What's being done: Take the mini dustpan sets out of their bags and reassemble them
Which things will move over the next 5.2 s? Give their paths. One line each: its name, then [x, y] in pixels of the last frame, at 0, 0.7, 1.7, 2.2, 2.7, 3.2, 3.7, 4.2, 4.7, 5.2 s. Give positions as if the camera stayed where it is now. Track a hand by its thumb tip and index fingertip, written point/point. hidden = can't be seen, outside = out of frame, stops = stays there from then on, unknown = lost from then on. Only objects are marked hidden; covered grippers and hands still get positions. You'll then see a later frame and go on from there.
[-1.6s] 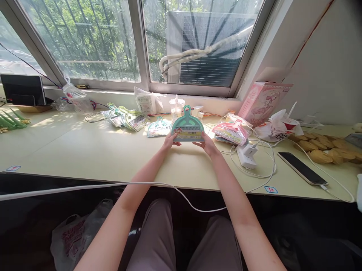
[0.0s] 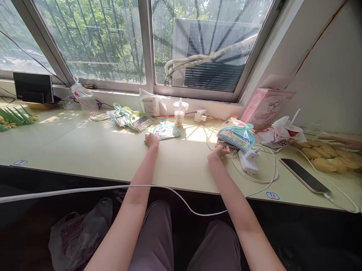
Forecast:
teal mini dustpan: [166, 131] [183, 140] [178, 131] [185, 130] [184, 134] [187, 138] [187, 144] [204, 134] [193, 135] [177, 131]
teal mini brush with blue bristles: [166, 132] [183, 143] [179, 134] [186, 132] [185, 135] [189, 139] [190, 146] [205, 136] [195, 137] [179, 134]
colorful paper label card: [166, 135] [183, 148] [180, 140] [189, 140] [189, 140] [196, 140] [195, 143] [210, 136] [201, 136] [198, 151]
clear plastic bag: [166, 132] [183, 142] [179, 133] [185, 132] [183, 133] [180, 136] [173, 138] [129, 142] [133, 140] [133, 140]
left hand: [155, 137]/[154, 134] [178, 133]/[180, 135] [167, 125]/[169, 126] [174, 127]/[177, 127] [165, 122]/[171, 126] [172, 129]/[172, 129] [174, 133]/[173, 135] [126, 133]/[125, 132] [180, 127]/[184, 126] [168, 127]/[168, 126]

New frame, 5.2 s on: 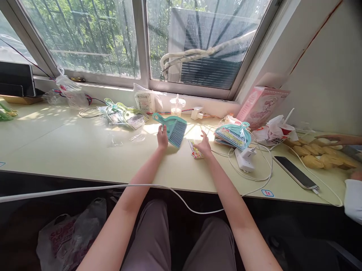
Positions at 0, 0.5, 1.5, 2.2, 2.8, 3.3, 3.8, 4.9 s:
teal mini dustpan: [174, 129] [193, 133] hidden [167, 141] [166, 141] [172, 133] [184, 138] [185, 142]
teal mini brush with blue bristles: [176, 132] [195, 133] [205, 144] [192, 149] [190, 149] [188, 142] [185, 142] [185, 144]
colorful paper label card: [196, 150] [197, 151] [202, 156] [202, 156] [202, 156] [202, 156] [202, 156] hidden
left hand: [164, 125]/[165, 124] [194, 141]/[190, 130] unknown
right hand: [194, 146]/[201, 132] [187, 140]/[191, 127] [207, 133]/[209, 135] [199, 139]/[199, 140] [200, 144]/[198, 145] [200, 132]/[197, 133] [197, 133]/[198, 132] [195, 133]/[194, 134]

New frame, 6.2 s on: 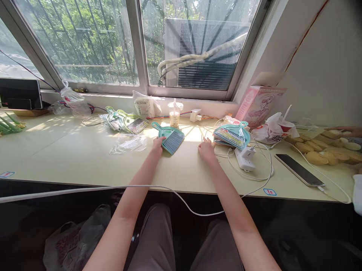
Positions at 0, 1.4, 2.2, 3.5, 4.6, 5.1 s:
teal mini dustpan: [171, 139] [184, 139] [184, 135] [190, 136] [184, 146] [182, 145]
teal mini brush with blue bristles: [172, 140] [186, 141] [185, 137] [191, 138] [186, 147] [184, 146]
colorful paper label card: [208, 143] [188, 146] [187, 141] [194, 140] [189, 148] [188, 147]
clear plastic bag: [129, 145] [129, 145] [129, 145] [153, 139] [154, 143] [164, 140]
left hand: [166, 138]/[164, 136] [185, 142]/[182, 134] [183, 142]/[179, 129] [160, 142]/[164, 141] [158, 144]/[162, 143] [161, 136]/[165, 134]
right hand: [199, 148]/[196, 149] [190, 140]/[193, 141] [191, 138]/[194, 135] [194, 139]/[197, 137] [190, 147]/[191, 143] [188, 146]/[189, 143]

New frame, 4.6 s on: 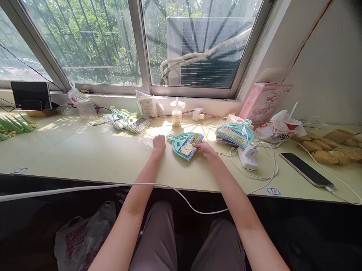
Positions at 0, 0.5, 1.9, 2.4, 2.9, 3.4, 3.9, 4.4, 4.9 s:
teal mini dustpan: [186, 145] [184, 143] [190, 132] [193, 129] [193, 131] [193, 131] [191, 130] [194, 129] [195, 130]
teal mini brush with blue bristles: [188, 145] [186, 144] [191, 134] [193, 131] [194, 133] [194, 134] [191, 131] [194, 130] [195, 131]
colorful paper label card: [191, 146] [189, 145] [193, 138] [195, 136] [195, 138] [195, 140] [194, 137] [196, 135] [197, 135]
clear plastic bag: [156, 141] [166, 138] [187, 123] [190, 124] [193, 126] [193, 127] [192, 127] [196, 126] [196, 127]
left hand: [160, 142]/[164, 142] [163, 134]/[167, 133] [177, 129]/[183, 131] [189, 135]/[188, 130] [191, 141]/[189, 127] [191, 142]/[189, 131] [189, 138]/[187, 130] [190, 138]/[192, 134] [194, 144]/[193, 137]
right hand: [192, 145]/[192, 142] [190, 144]/[191, 142] [193, 136]/[196, 135] [196, 134]/[200, 132] [207, 131]/[202, 132] [205, 130]/[199, 132] [194, 136]/[196, 133] [196, 136]/[199, 132] [197, 135]/[198, 133]

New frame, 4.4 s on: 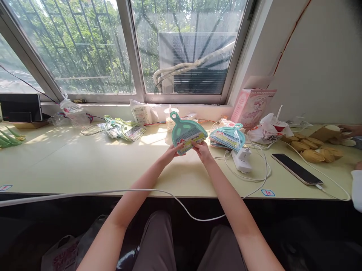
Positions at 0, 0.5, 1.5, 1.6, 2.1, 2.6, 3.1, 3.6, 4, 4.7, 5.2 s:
teal mini dustpan: [188, 135] [188, 136] [187, 135] [187, 136] [188, 137] [185, 137] [183, 135] [173, 137] [176, 141] [183, 139] [182, 139]
teal mini brush with blue bristles: [188, 136] [189, 137] [188, 137] [188, 138] [189, 138] [185, 139] [184, 137] [173, 139] [176, 142] [183, 140] [183, 141]
colorful paper label card: [191, 141] [191, 141] [190, 141] [190, 141] [190, 142] [187, 142] [185, 140] [174, 142] [177, 145] [183, 144] [183, 145]
clear plastic bag: [188, 132] [188, 134] [187, 135] [187, 135] [188, 136] [185, 137] [183, 135] [173, 138] [176, 141] [183, 140] [182, 140]
left hand: [184, 144]/[186, 140] [188, 150]/[188, 143] [187, 149]/[187, 142] [187, 149]/[187, 142] [189, 150]/[184, 142] [185, 149]/[183, 141] [183, 147]/[178, 139] [169, 147]/[170, 142] [169, 148]/[170, 145] [174, 148]/[173, 140] [178, 149]/[176, 140]
right hand: [190, 141]/[193, 138] [191, 141]/[193, 138] [190, 142]/[191, 140] [190, 142]/[192, 140] [190, 142]/[193, 141] [193, 141]/[190, 143] [199, 138]/[191, 140] [188, 146]/[183, 145] [185, 145]/[183, 147] [190, 140]/[189, 140] [193, 144]/[192, 142]

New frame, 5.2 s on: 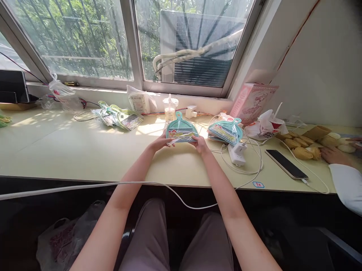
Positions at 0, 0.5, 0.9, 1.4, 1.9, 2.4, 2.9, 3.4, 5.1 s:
teal mini dustpan: [181, 130] [183, 128] [180, 127] [185, 128] [226, 122] [225, 132] stops
teal mini brush with blue bristles: [181, 132] [183, 130] [180, 130] [185, 130] [225, 125] [225, 133] stops
colorful paper label card: [181, 136] [183, 134] [181, 135] [185, 134] [225, 127] [223, 136] [223, 137] stops
clear plastic bag: [181, 132] [183, 130] [180, 129] [184, 129] [226, 124] [225, 133] stops
bagged lime green dustpan set: [129, 120] [129, 120] [129, 120] [129, 120] [129, 120] [129, 120] [129, 120] [129, 120] [165, 136]
left hand: [176, 140]/[175, 131] [177, 132]/[168, 123] [173, 132]/[172, 132] [175, 132]/[177, 133] [148, 128]/[153, 129] [157, 129]/[159, 130] [162, 134]/[163, 132] unknown
right hand: [191, 136]/[190, 134] [193, 136]/[192, 134] [191, 133]/[190, 135] [183, 135]/[184, 135] [222, 129]/[223, 131] [223, 132]/[219, 135] [222, 132]/[216, 138] [189, 139]/[189, 138] unknown

